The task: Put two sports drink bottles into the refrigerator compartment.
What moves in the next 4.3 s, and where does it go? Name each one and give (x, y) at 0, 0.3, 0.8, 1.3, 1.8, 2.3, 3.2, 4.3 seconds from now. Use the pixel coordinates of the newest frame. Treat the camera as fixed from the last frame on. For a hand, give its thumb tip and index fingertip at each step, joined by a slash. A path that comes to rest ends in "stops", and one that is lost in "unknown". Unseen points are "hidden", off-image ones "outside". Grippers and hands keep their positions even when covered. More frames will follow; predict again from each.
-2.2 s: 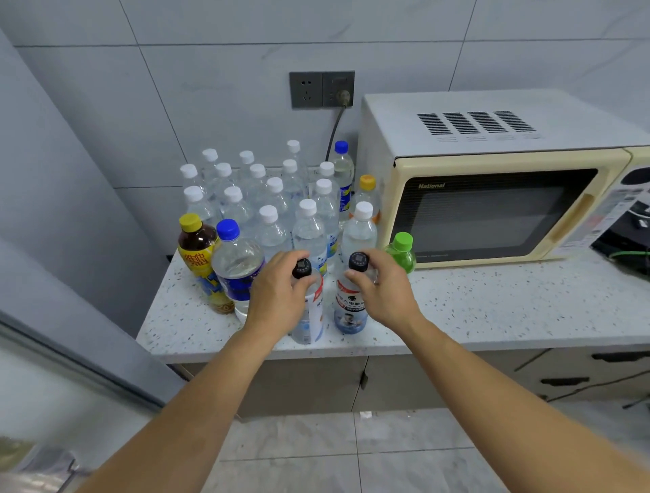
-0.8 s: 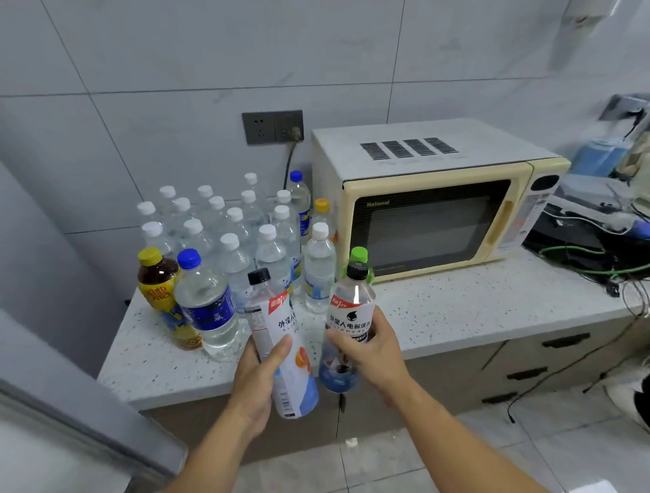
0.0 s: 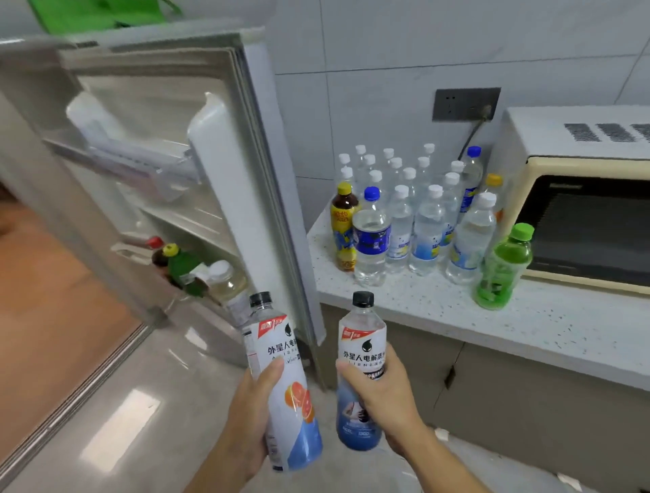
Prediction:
white sports drink bottle with grapefruit label: (281, 384) (153, 399) outside outside (65, 243) (117, 209) (142, 202) (122, 210)
dark blue and white sports drink bottle: (361, 374) (226, 371) (22, 353) (57, 273) (118, 245) (138, 215) (154, 202) (127, 206)
left hand: (285, 366)/(292, 363) (160, 386)/(155, 373) outside outside (70, 240)/(61, 225) (112, 205)/(116, 195) (139, 200)/(143, 190) (118, 196)/(125, 203)
right hand: (338, 368)/(353, 351) (198, 372)/(220, 350) outside/(22, 330) (32, 274)/(55, 263) (102, 248)/(121, 240) (124, 214)/(145, 208) (142, 203)/(159, 195) (121, 195)/(123, 203)

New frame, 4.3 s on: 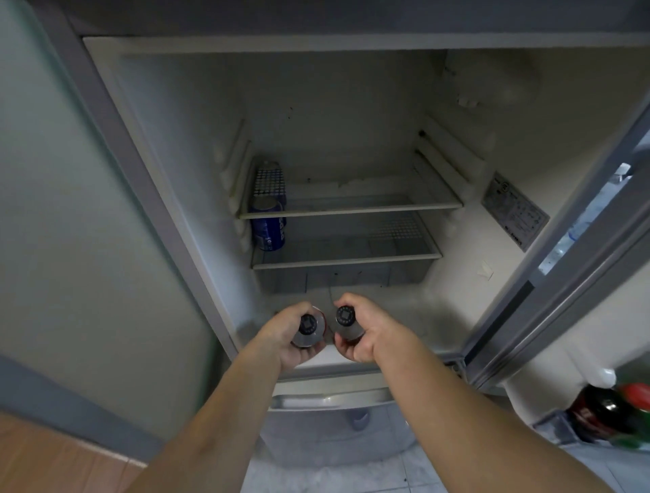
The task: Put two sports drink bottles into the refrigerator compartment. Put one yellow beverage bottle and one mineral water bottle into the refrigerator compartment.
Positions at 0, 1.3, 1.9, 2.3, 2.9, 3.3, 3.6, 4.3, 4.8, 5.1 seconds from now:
white sports drink bottle with grapefruit label: (308, 330) (307, 237) (298, 219) (297, 219) (296, 220) (296, 220) (296, 220) hidden hidden hidden
dark blue and white sports drink bottle: (348, 323) (337, 237) (326, 217) (326, 217) (324, 218) (324, 218) (324, 218) hidden hidden hidden
left hand: (318, 310)/(318, 317) (337, 260)/(314, 226) (311, 239)/(309, 211) unknown
right hand: (328, 305)/(331, 319) (317, 264)/(337, 238) (323, 250)/(330, 222) unknown

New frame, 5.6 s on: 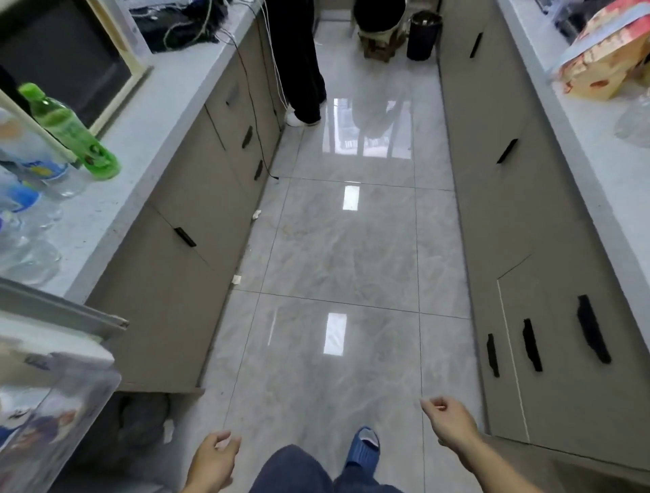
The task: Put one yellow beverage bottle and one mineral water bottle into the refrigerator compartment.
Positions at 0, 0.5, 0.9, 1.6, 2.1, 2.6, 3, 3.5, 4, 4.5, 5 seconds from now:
yellow iced tea bottle: hidden outside outside outside outside outside outside (15, 238) (20, 241) (104, 267) (213, 321)
clear Pepsi bottle with blue cap: (18, 249) (18, 249) (18, 249) (18, 249) outside outside (33, 178) (33, 184) (50, 187) (113, 188) (200, 250)
left hand: (236, 441)/(228, 442) (225, 372)/(219, 380) (197, 303)/(197, 308) (45, 224)/(19, 240) outside outside outside outside (24, 189)/outside (92, 203)/(70, 233) (198, 257)/(182, 286)
right hand: (422, 403)/(427, 415) (336, 270)/(341, 278) (304, 237)/(313, 240) (101, 199)/(101, 199) outside outside outside outside (35, 187)/(10, 152) (102, 178)/(80, 158) (209, 240)/(179, 225)

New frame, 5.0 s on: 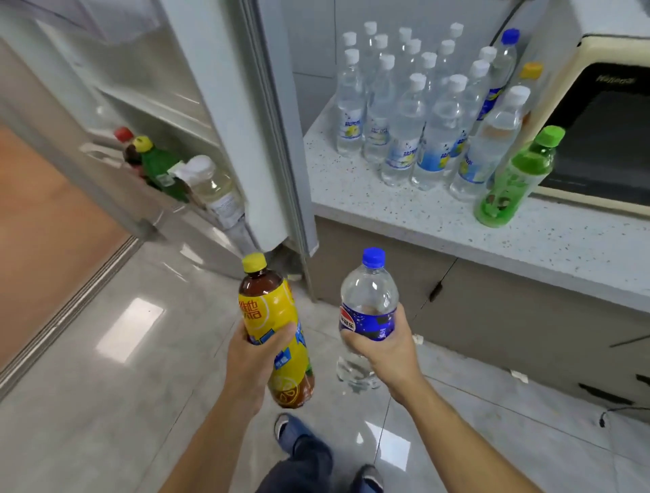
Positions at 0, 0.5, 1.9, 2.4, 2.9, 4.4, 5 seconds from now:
yellow iced tea bottle: (275, 333) (83, 375) (43, 122) (76, 84) (112, 88) (81, 107) (77, 113)
clear Pepsi bottle with blue cap: (367, 320) (198, 337) (88, 134) (106, 94) (141, 87) (99, 108) (96, 124)
left hand: (295, 331)/(282, 311) (93, 367)/(97, 346) (42, 120)/(51, 114) (70, 84)/(80, 75) (109, 89)/(114, 84) (73, 115)/(77, 102) (61, 108)/(74, 124)
right hand: (343, 338)/(370, 303) (161, 365)/(192, 320) (56, 138)/(86, 117) (81, 96)/(110, 83) (118, 87)/(145, 78) (74, 108)/(106, 105) (73, 114)/(95, 137)

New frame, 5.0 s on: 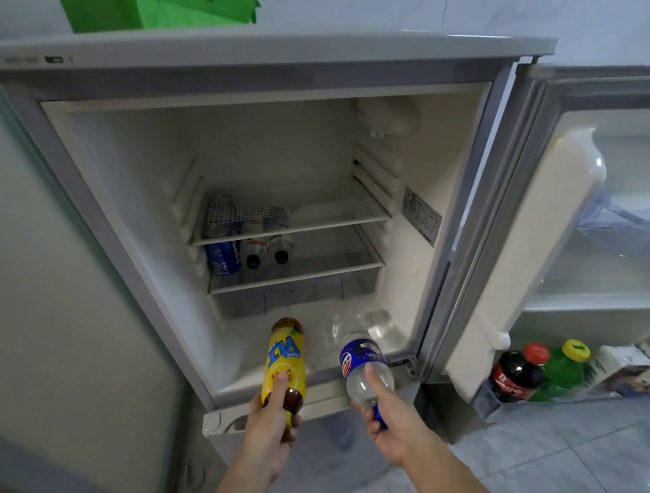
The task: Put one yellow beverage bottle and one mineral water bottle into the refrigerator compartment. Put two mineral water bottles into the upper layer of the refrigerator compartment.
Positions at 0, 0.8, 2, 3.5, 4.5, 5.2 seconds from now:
yellow iced tea bottle: (285, 368) (317, 255) (309, 228) hidden hidden hidden
clear Pepsi bottle with blue cap: (363, 366) (358, 256) (339, 229) hidden hidden hidden
left hand: (284, 372)/(285, 388) (329, 275)/(303, 263) (315, 274)/(309, 239) outside outside outside
right hand: (362, 368)/(360, 385) (351, 273)/(375, 266) (337, 257)/(347, 231) outside outside outside

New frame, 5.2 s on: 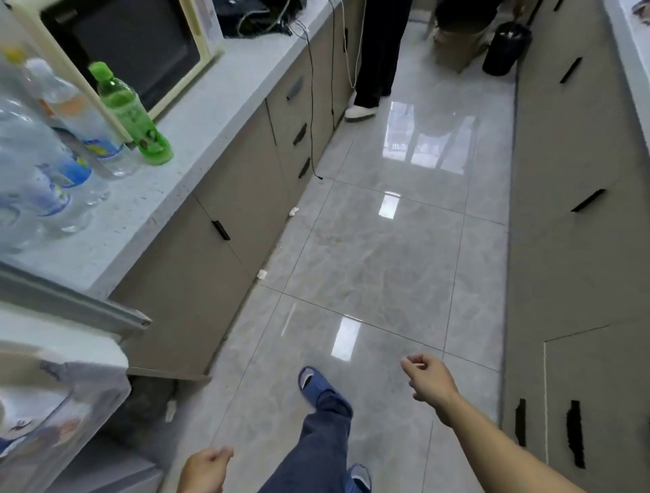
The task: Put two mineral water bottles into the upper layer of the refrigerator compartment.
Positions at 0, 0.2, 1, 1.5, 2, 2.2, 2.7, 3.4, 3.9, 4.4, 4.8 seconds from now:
green drink bottle: (131, 115) (131, 115) (131, 115) (131, 115) (140, 104) stops
white-capped water bottle with lemon label: (36, 193) (36, 193) (36, 193) (36, 193) (36, 193) (36, 193) (20, 187) (35, 193) (48, 214) (140, 246) (209, 347)
white-capped water bottle with blue label: (53, 158) (53, 158) (53, 158) (53, 158) (53, 158) (53, 158) (47, 160) (73, 164) (98, 175) (165, 200) (201, 291)
left hand: (231, 453)/(229, 465) (240, 421)/(231, 417) unknown
right hand: (402, 360)/(404, 368) (384, 322)/(387, 327) unknown

